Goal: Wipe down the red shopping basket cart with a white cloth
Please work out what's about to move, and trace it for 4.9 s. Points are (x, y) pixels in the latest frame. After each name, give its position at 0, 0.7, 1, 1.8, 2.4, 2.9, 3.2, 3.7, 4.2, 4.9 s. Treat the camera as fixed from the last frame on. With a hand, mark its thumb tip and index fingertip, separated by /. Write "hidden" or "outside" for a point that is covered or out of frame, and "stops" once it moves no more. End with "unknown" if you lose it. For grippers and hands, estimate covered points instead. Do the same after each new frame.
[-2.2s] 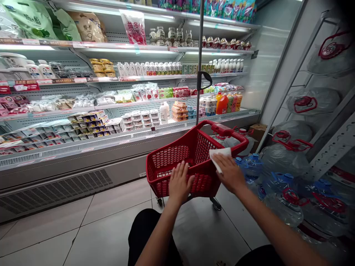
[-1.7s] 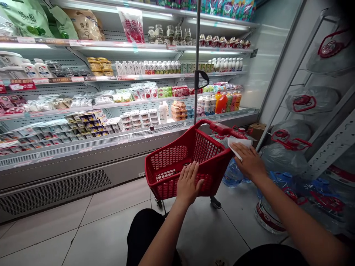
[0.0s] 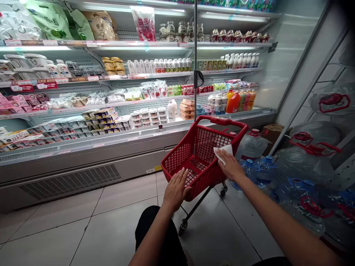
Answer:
red shopping basket cart: (201, 157) (199, 156) (196, 157) (200, 154) (208, 154) (216, 157) (222, 162) (221, 161) (211, 162) (210, 164)
white cloth: (223, 153) (207, 169) (210, 163) (221, 180) (227, 183) (242, 189) (266, 201) (268, 187) (235, 181) (212, 173)
left hand: (190, 187)/(188, 170) (195, 188)/(192, 173) (200, 189)/(195, 172) (193, 187)/(192, 167) (213, 188)/(212, 166) (227, 190)/(230, 171) (208, 176)/(218, 162) (215, 179)/(220, 161) (198, 176)/(207, 161) (200, 175)/(203, 159)
right hand: (219, 161)/(215, 150) (209, 180)/(201, 168) (209, 172)/(202, 161) (220, 192)/(217, 177) (226, 195)/(221, 179) (236, 201)/(234, 183) (262, 215)/(261, 194) (254, 190)/(257, 174) (226, 187)/(224, 170) (204, 180)/(202, 164)

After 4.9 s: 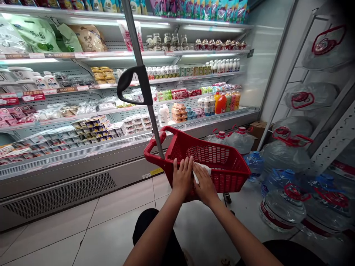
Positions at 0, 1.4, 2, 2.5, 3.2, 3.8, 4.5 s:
white cloth: (201, 171) (213, 175) (184, 167) (207, 168) (205, 170) (226, 174) (231, 178)
left hand: (191, 174)/(193, 158) (174, 171)/(178, 155) (177, 169)/(181, 154) (182, 173)/(187, 158) (181, 175)/(183, 158) (183, 175)/(186, 158) (189, 176)/(188, 158)
right hand: (195, 178)/(193, 164) (210, 179)/(205, 165) (182, 173)/(178, 158) (203, 173)/(199, 159) (201, 175)/(195, 163) (222, 180)/(217, 165) (230, 182)/(224, 168)

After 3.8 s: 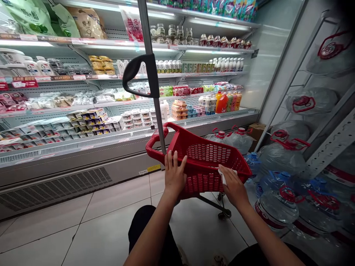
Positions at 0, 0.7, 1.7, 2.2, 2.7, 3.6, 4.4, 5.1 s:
red shopping basket cart: (200, 163) (198, 159) (196, 158) (196, 158) (196, 158) (195, 158) (194, 159) (195, 156)
white cloth: (226, 174) (231, 179) (215, 197) (227, 188) (202, 192) (224, 185) (214, 193) (193, 183)
left hand: (183, 173)/(187, 156) (188, 175)/(189, 157) (203, 182)/(201, 166) (202, 174)/(196, 161) (190, 170)/(186, 158) (195, 184)/(195, 169) (181, 180)/(182, 166) (181, 186)/(182, 170)
right hand: (222, 180)/(217, 165) (230, 182)/(224, 168) (220, 203)/(212, 184) (224, 198)/(218, 183) (206, 210)/(195, 191) (226, 197)/(218, 181) (215, 202)/(206, 187) (195, 198)/(186, 184)

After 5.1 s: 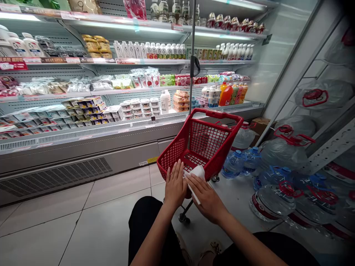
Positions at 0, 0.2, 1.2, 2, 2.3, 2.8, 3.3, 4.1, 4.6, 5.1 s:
red shopping basket cart: (198, 149) (201, 151) (208, 157) (208, 156) (209, 156) (207, 151) (204, 149) (206, 148) stops
white cloth: (196, 176) (197, 172) (213, 170) (233, 156) (251, 151) (216, 156) (231, 147) (197, 167) (211, 160) (224, 164)
left hand: (182, 179)/(184, 163) (174, 179)/(176, 162) (185, 179)/(184, 165) (192, 180)/(190, 165) (180, 180)/(180, 165) (186, 176)/(184, 162) (189, 180)/(189, 165) (192, 182)/(190, 164) (184, 177)/(188, 164) (195, 177)/(197, 163)
right hand: (197, 191)/(188, 177) (200, 188)/(190, 175) (218, 176)/(210, 161) (229, 170)/(221, 154) (244, 163)/(237, 149) (212, 166)/(207, 154) (226, 160)/(220, 149) (198, 181)/(191, 169) (209, 173)/(204, 159) (219, 179)/(217, 164)

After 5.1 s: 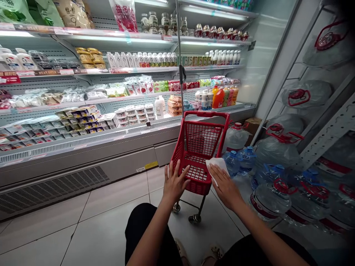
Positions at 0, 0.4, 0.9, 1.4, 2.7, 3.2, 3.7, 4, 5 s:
red shopping basket cart: (200, 151) (197, 150) (202, 152) (200, 152) (186, 156) (186, 159) (189, 158) (191, 158) (192, 157)
white cloth: (216, 166) (201, 176) (225, 178) (223, 173) (227, 174) (212, 167) (222, 163) (198, 164) (181, 158)
left hand: (190, 181)/(191, 166) (189, 186)/(190, 169) (200, 193)/(203, 176) (194, 180)/(193, 172) (200, 180)/(206, 163) (196, 176)/(200, 159) (189, 170)/(189, 157) (186, 172)/(189, 156) (172, 164)/(176, 147)
right hand: (213, 181)/(209, 166) (197, 191)/(192, 176) (215, 191)/(213, 175) (219, 187)/(216, 171) (221, 181)/(219, 166) (207, 178)/(204, 163) (214, 170)/(211, 157) (193, 173)/(188, 158) (176, 168)/(168, 155)

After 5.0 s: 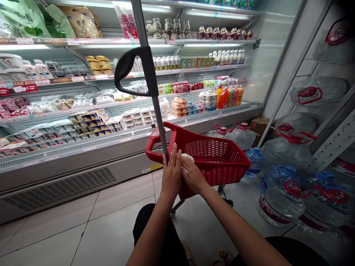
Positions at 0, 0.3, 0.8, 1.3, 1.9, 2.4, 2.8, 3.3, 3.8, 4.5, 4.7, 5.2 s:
red shopping basket cart: (199, 159) (199, 158) (200, 158) (199, 158) (197, 156) (197, 156) (203, 159) (206, 157) (210, 157) (210, 156) (213, 156) (211, 158)
white cloth: (187, 160) (206, 163) (212, 160) (237, 164) (222, 164) (217, 166) (229, 186) (216, 190) (219, 188) (208, 187) (210, 188) (226, 180)
left hand: (179, 165)/(182, 149) (179, 172)/(187, 154) (187, 174)/(191, 156) (182, 173)/(188, 155) (193, 176)/(198, 158) (191, 170)/(189, 152) (198, 166)/(192, 153) (201, 168)/(196, 155) (200, 180)/(199, 166) (196, 179)/(197, 167) stops
right hand: (182, 169)/(174, 156) (203, 173)/(195, 159) (209, 170)/(204, 156) (232, 171)/(225, 160) (215, 169)/(208, 158) (213, 181)/(207, 165) (232, 201)/(223, 181) (219, 210)/(208, 190) (229, 204)/(216, 186) (212, 204)/(202, 188) (209, 196)/(199, 183) (240, 193)/(223, 182)

